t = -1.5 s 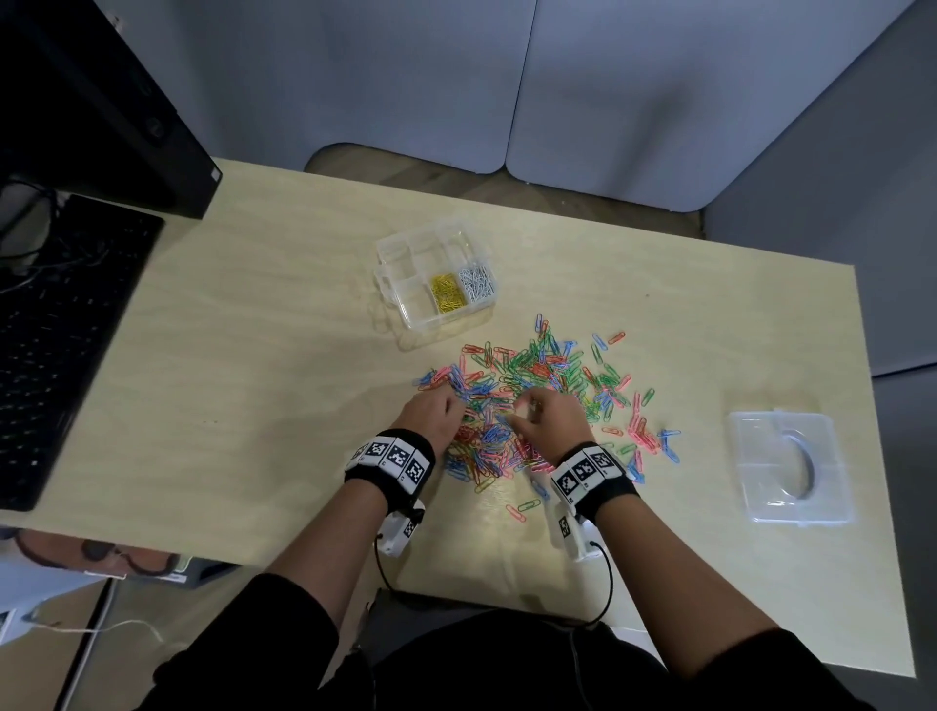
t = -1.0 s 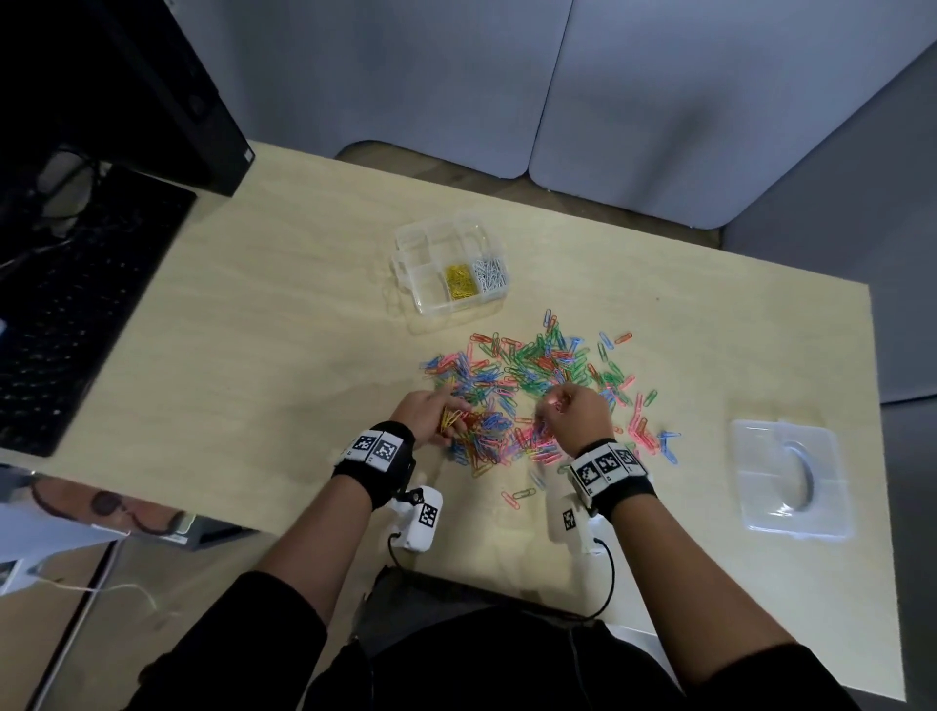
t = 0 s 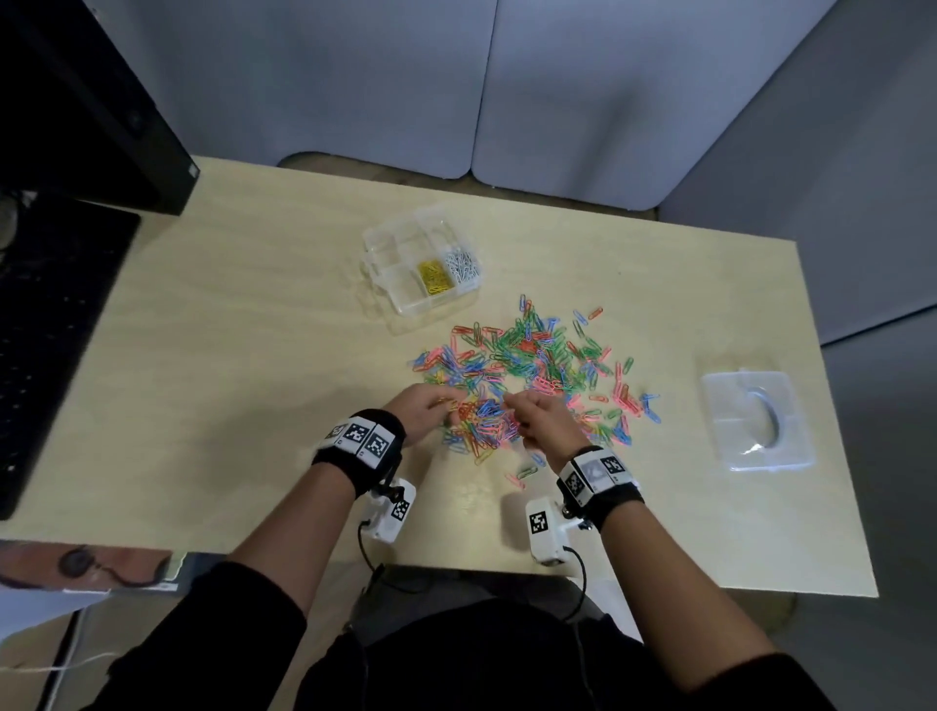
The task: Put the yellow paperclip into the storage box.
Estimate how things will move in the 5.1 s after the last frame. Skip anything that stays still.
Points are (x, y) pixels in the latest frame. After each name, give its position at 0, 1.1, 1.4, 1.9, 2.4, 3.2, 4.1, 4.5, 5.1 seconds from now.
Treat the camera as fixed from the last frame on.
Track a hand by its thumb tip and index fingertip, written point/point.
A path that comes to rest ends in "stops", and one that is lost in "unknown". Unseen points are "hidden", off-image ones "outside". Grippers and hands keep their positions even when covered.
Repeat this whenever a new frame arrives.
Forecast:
bunch of yellow paperclips: hidden (516, 372) hidden hidden hidden hidden hidden hidden (515, 451)
bunch of yellow paperclips: hidden (439, 376) (439, 378) hidden hidden (429, 403) (441, 394) (445, 390) hidden
left hand: (444, 405)/(461, 395) (446, 393)/(458, 366) (450, 393)/(460, 371) (451, 404)/(462, 394) (406, 394)/(427, 396) (449, 412)/(446, 407) (453, 368)/(451, 372) (439, 385)/(459, 384) (471, 418)/(470, 416)
right hand: (506, 395)/(505, 411) (489, 366)/(490, 373) (463, 372)/(460, 368) (466, 365)/(469, 374) (456, 420)/(467, 422) (488, 393)/(491, 406) (470, 415)/(465, 423) (476, 424)/(482, 436) (529, 391)/(489, 427)

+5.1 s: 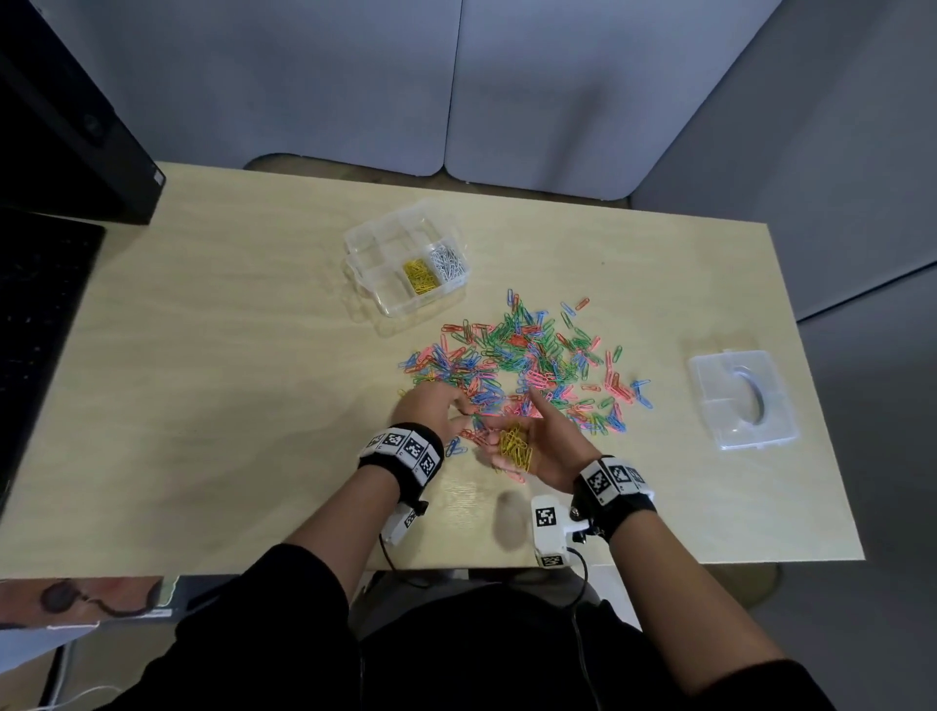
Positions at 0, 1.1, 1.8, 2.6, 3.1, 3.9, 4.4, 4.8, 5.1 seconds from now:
bunch of yellow paperclips: (515, 447) (575, 418) (567, 412) (547, 409) (533, 406) (529, 390) (527, 380) (516, 379) (508, 378)
left hand: (468, 417)/(467, 415) (474, 397)/(475, 398) (474, 407)/(469, 408) (475, 399)/(472, 406) (478, 409)/(470, 407) (445, 359)/(465, 365) (470, 382)/(467, 378) (446, 374)/(445, 371) (428, 370)/(427, 369)
right hand: (525, 386)/(488, 425) (569, 397)/(561, 408) (544, 415)/(544, 410) (536, 406)/(546, 414) (508, 372)/(505, 397) (502, 367)/(511, 378) (504, 340)/(502, 366) (482, 379)/(480, 382) (484, 387)/(489, 390)

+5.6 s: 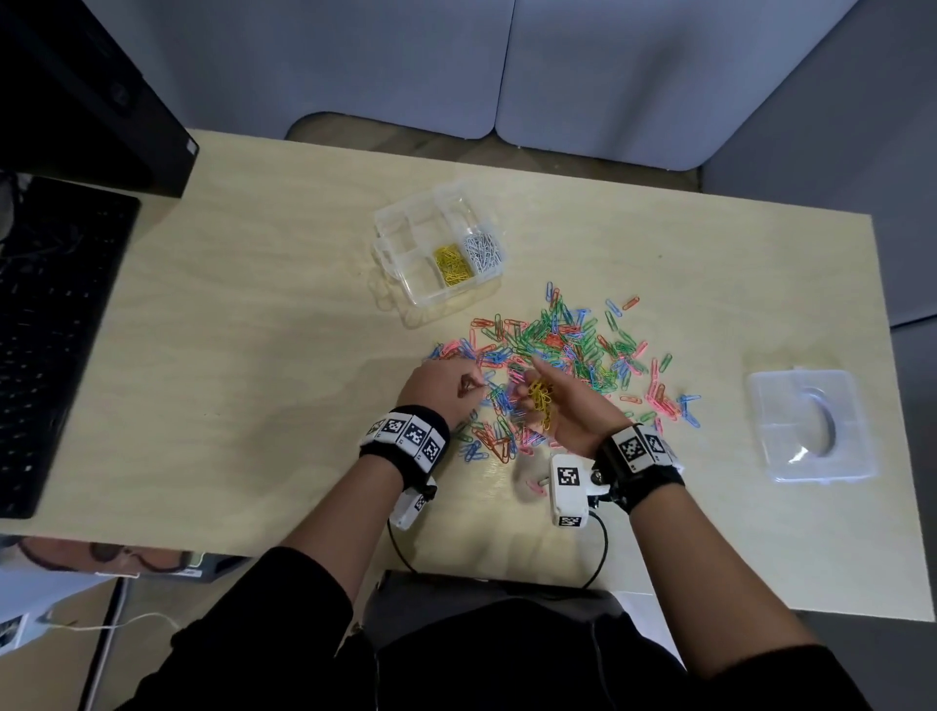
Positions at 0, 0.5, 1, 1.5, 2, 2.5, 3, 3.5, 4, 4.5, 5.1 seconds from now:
bunch of yellow paperclips: (540, 400) (516, 367) (496, 338) (497, 341) (497, 344) (471, 349) (490, 342) (510, 336) (521, 274) (484, 265) (442, 255)
left hand: (486, 387)/(482, 384) (475, 379)/(475, 376) (402, 365)/(413, 379) (392, 377)/(413, 373) (431, 394)/(428, 389) (399, 386)/(397, 401) (412, 374)/(421, 393) (443, 269)/(450, 293) (459, 216)/(458, 240) (429, 223)/(438, 223) (423, 307)/(431, 300)
right hand: (526, 360)/(526, 379) (482, 320)/(483, 343) (476, 348)/(483, 352) (439, 338)/(449, 348) (477, 356)/(466, 345) (459, 369)/(450, 363) (458, 360)/(458, 362) (479, 349)/(492, 361) (517, 287)/(502, 298) (477, 230)/(468, 238) (451, 234)/(449, 239)

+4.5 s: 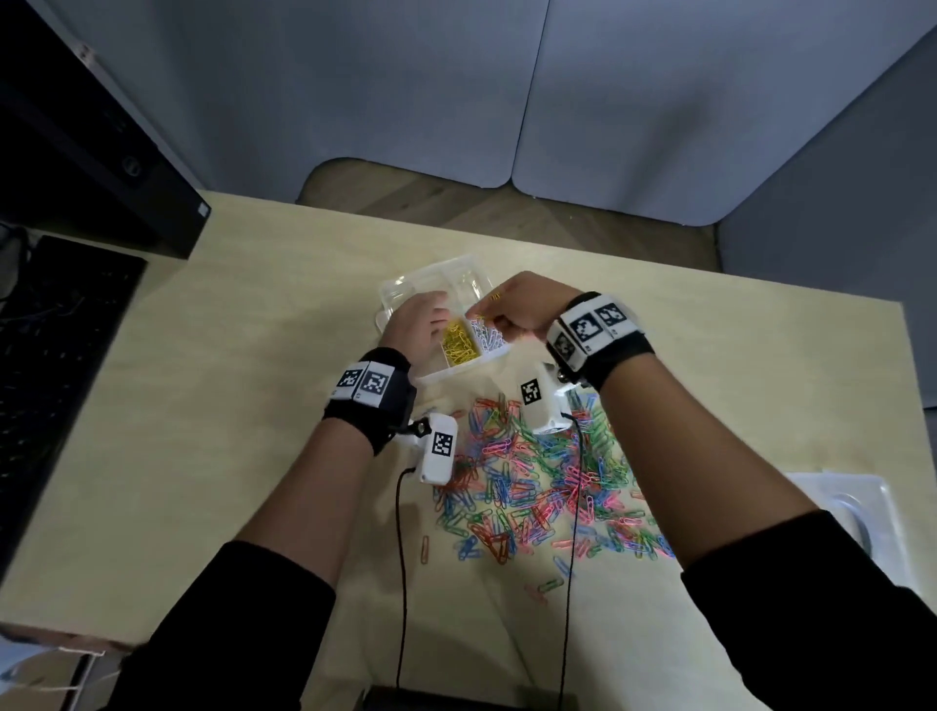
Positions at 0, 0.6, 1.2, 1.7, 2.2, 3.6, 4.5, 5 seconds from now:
bunch of yellow paperclips: (490, 348) (447, 333) hidden hidden hidden hidden hidden hidden
bunch of yellow paperclips: hidden hidden hidden hidden (630, 469) hidden hidden (663, 473)
left hand: (435, 302)/(445, 299) (423, 391)/(432, 385) (497, 429)/(494, 431) (513, 444)/(518, 432) (570, 437)/(584, 445) (608, 467)/(608, 457) (607, 466)/(596, 459) (609, 462)/(606, 458)
right hand: (485, 313)/(475, 322) (457, 314)/(455, 317) (659, 472)/(657, 463) (615, 463)/(610, 467) (641, 479)/(630, 462) (646, 477)/(633, 475) (611, 460)/(611, 466) (664, 484)/(663, 468)

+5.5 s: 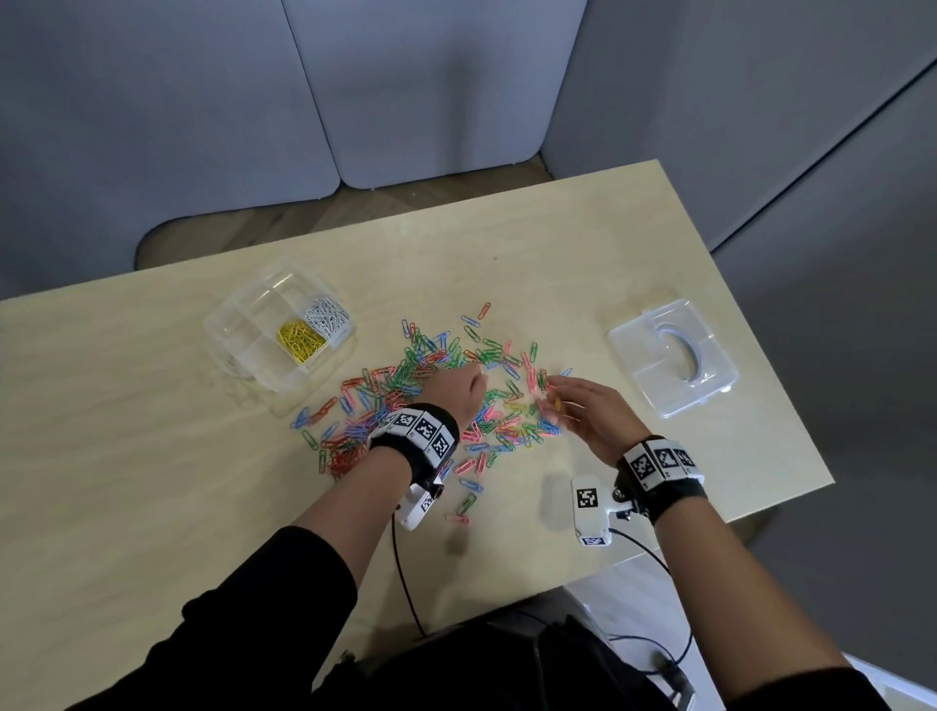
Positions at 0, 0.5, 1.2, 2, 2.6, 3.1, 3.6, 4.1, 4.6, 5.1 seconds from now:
left hand: (480, 374)/(471, 392) (507, 407)/(512, 406) (498, 402)/(493, 408) (460, 411)/(464, 421) (459, 403)/(481, 397) (488, 392)/(498, 400) (495, 406)/(505, 402) (514, 405)/(507, 406) (509, 390)/(498, 409) (512, 395)/(508, 401)
right hand: (557, 391)/(547, 383) (522, 431)/(533, 430) (524, 436)/(526, 438) (511, 411)/(521, 419) (538, 401)/(540, 412) (527, 412)/(527, 405) (556, 398)/(549, 389) (551, 384)/(559, 385) (580, 385)/(571, 377) (552, 373)/(551, 378)

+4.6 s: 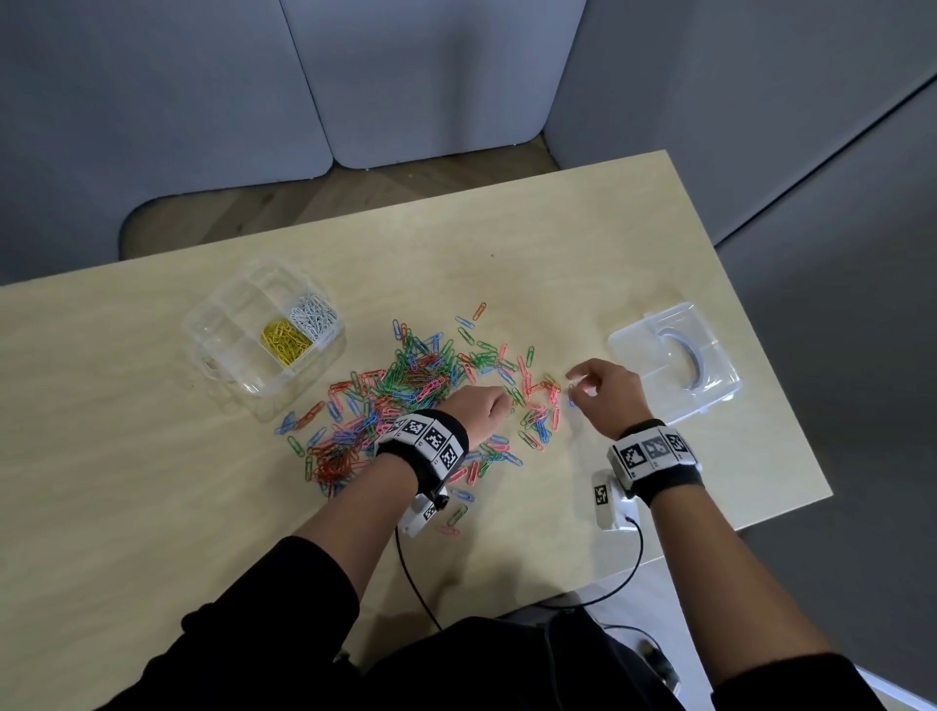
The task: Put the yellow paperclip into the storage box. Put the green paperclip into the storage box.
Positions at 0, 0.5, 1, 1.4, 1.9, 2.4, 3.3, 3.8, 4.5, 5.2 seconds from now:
bunch of yellow paperclips: hidden hidden hidden hidden hidden (518, 431) hidden hidden hidden (277, 335)
left hand: (504, 397)/(492, 417) (507, 402)/(503, 407) (509, 401)/(501, 408) (494, 391)/(490, 397) (423, 396)/(409, 400) (468, 438)/(466, 410) (375, 430)/(362, 426) (368, 455)/(356, 454) (284, 410)/(314, 417) (230, 319)/(249, 323)
right hand: (578, 390)/(569, 382) (549, 378)/(548, 383) (538, 408)/(523, 400) (499, 417)/(499, 426) (497, 441)/(503, 443) (511, 420)/(500, 417) (465, 407)/(447, 426) (420, 417)/(433, 425) (401, 354)/(387, 354) (301, 326)/(271, 319)

